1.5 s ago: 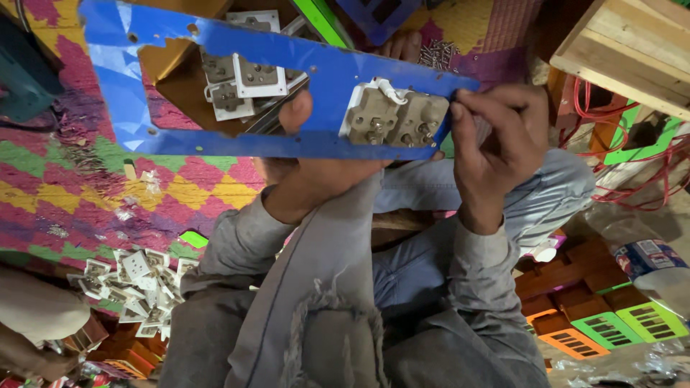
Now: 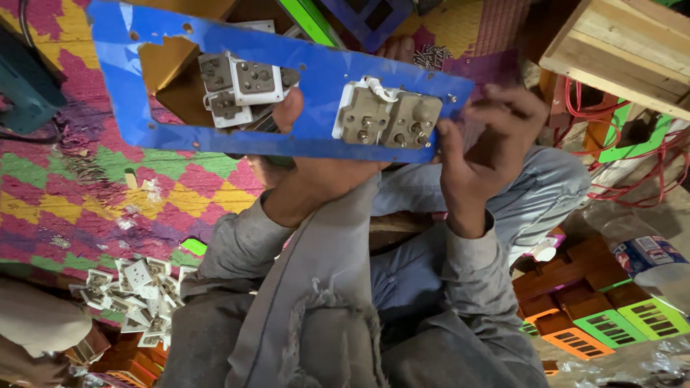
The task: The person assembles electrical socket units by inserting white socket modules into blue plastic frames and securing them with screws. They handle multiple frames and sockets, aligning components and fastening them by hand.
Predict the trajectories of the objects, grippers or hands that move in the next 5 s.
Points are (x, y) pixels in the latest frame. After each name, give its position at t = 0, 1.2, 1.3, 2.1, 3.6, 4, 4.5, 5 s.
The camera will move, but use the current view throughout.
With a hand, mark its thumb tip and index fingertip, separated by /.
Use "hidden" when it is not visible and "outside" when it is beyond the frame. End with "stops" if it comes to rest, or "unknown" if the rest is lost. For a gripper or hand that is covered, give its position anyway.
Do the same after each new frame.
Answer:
blue plastic frame with white socket module: (302, 92) (306, 131) (306, 131) (301, 103) (273, 107) (275, 106) (277, 104) (285, 102)
left hand: (283, 88)/(379, 72) (301, 114)/(386, 71) (303, 116)/(385, 70) (294, 105)/(394, 75) (257, 91)/(357, 59) (258, 93)/(377, 64) (262, 91)/(379, 65) (271, 96)/(373, 64)
right hand: (441, 118)/(467, 106) (464, 105)/(478, 102) (464, 104)/(477, 104) (496, 79)/(501, 76) (456, 78)/(466, 79) (439, 87)/(440, 74) (441, 84)/(450, 81) (467, 100)/(480, 93)

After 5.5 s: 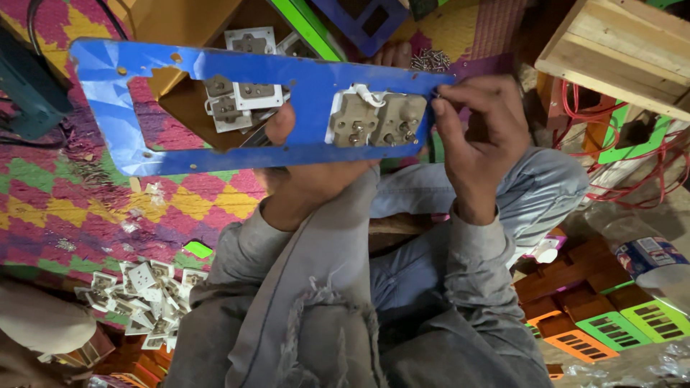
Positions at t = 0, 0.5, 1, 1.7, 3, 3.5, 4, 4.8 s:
blue plastic frame with white socket module: (289, 111) (290, 99) (289, 101) (292, 101) (299, 121) (436, 127) (419, 130) (371, 139)
left hand: (278, 104)/(366, 71) (272, 96)/(362, 73) (268, 100)/(360, 73) (272, 98)/(362, 71) (306, 118)/(377, 72) (440, 173)/(461, 27) (402, 123)/(395, 55) (369, 113)/(381, 64)
right hand: (435, 98)/(446, 86) (433, 99)/(446, 88) (425, 110)/(441, 104) (433, 123)/(456, 99) (439, 115)/(451, 93) (465, 163)/(471, 104) (445, 165)/(465, 130) (456, 101)/(467, 94)

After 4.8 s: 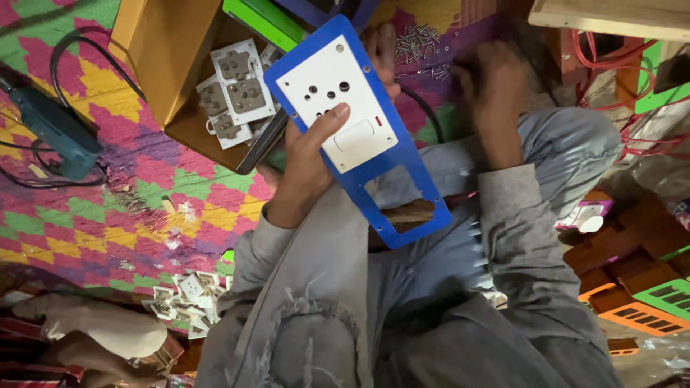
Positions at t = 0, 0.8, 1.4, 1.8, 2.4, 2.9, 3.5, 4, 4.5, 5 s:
blue plastic frame with white socket module: (356, 131) (357, 130) (358, 127) (363, 121) (365, 117) (358, 97) (406, 104) (407, 108) (397, 110) (381, 112)
left hand: (347, 106)/(354, 53) (349, 109)/(367, 59) (359, 113)/(373, 63) (367, 95)/(372, 53) (370, 89)/(379, 60) (354, 58)/(361, 42) (416, 126)/(373, 44) (427, 131)/(363, 43) (422, 130)/(362, 50) (401, 110)/(381, 71)
right hand: (456, 71)/(467, 62) (451, 87)/(456, 83) (459, 80)/(471, 75) (446, 145)/(442, 142) (375, 156)/(369, 151) (366, 172)/(363, 136) (443, 166)/(445, 125) (455, 172)/(450, 153) (448, 173)/(437, 142) (436, 172)/(427, 129)

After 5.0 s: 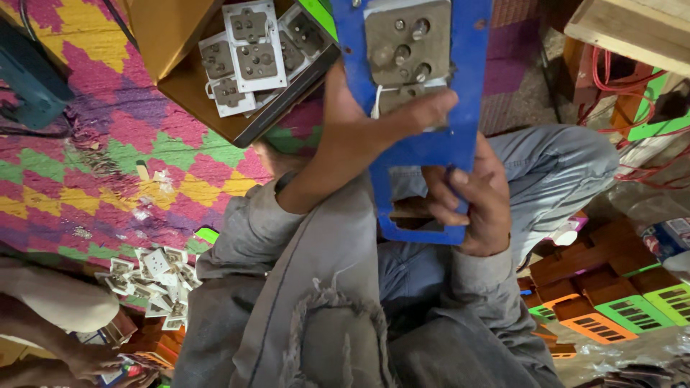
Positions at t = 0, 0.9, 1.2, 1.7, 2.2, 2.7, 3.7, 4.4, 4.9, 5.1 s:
blue plastic frame with white socket module: (415, 106) (414, 105) (419, 105) (426, 103) (429, 92) (447, 73) (327, 39) (402, 38) (422, 34) (423, 35)
left hand: (443, 107)/(428, 62) (437, 95)/(422, 62) (440, 97)/(431, 61) (448, 106)/(438, 69) (436, 123)/(426, 56) (435, 128)/(445, 103) (339, 48)/(383, 21) (320, 126)/(418, 20) (349, 77)/(403, 60) (352, 81)/(406, 55)
right hand: (459, 174)/(452, 130) (454, 167)/(444, 139) (455, 172)/(441, 139) (459, 171)/(454, 130) (465, 159)/(461, 115) (470, 137)/(467, 108) (485, 46)/(495, 34) (503, 33)/(513, 32) (469, 80)/(489, 76) (464, 74)/(486, 59)

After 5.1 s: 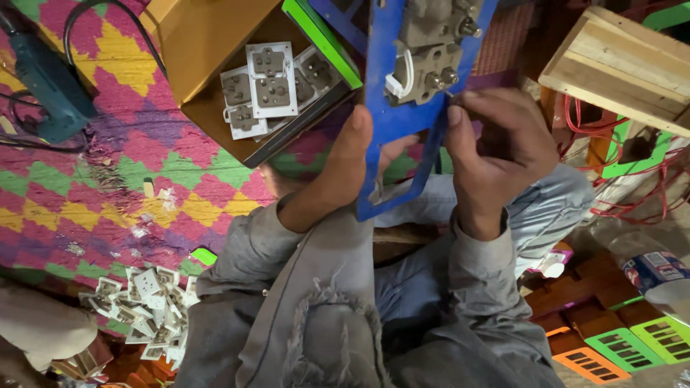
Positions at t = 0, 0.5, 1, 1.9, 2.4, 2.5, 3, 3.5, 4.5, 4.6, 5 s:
blue plastic frame with white socket module: (418, 75) (420, 75) (423, 76) (413, 74) (411, 73) (413, 72) (411, 72) (450, 45) (444, 143) (428, 149) (421, 167)
left hand: (356, 110)/(403, 91) (358, 104)/(406, 88) (359, 106)/(404, 87) (347, 98)/(416, 86) (347, 99)/(417, 87) (347, 98)/(418, 89) (347, 98)/(413, 82) (402, 136)/(410, 56) (449, 107)/(458, 86) (436, 109)/(444, 88) (432, 133)/(427, 84)
right hand: (453, 107)/(471, 95) (448, 101)/(465, 92) (443, 98)/(468, 101) (424, 127)/(455, 90) (421, 130)/(441, 119) (427, 129)/(458, 105) (424, 122)/(454, 92) (465, 139)/(502, 94) (554, 118)/(539, 116) (508, 109)/(509, 110) (468, 109)/(471, 97)

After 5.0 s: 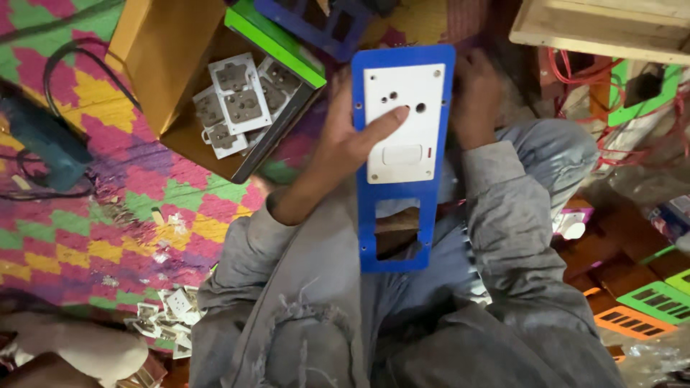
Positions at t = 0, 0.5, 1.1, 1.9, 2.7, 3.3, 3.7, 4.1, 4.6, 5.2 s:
blue plastic frame with white socket module: (400, 151) (392, 158) (417, 163) (411, 164) (418, 158) (476, 83) (463, 58) (300, 87) (271, 64) (391, 70)
left hand: (403, 114)/(390, 63) (396, 123)/(377, 71) (428, 149)/(415, 78) (435, 154)/(431, 78) (443, 142)/(422, 65) (516, 146)/(490, 19) (463, 120)/outside (272, 90)/outside (147, 22)/outside (340, 34)/outside
right hand: (450, 77)/(451, 64) (433, 73)/(434, 56) (422, 68)/(425, 57) (429, 110)/(429, 109) (473, 72)/(472, 74) (588, 68)/(585, 88) (629, 79)/(592, 67) (438, 78)/(442, 66) (434, 75)/(439, 68) (527, 30)/(565, 29)

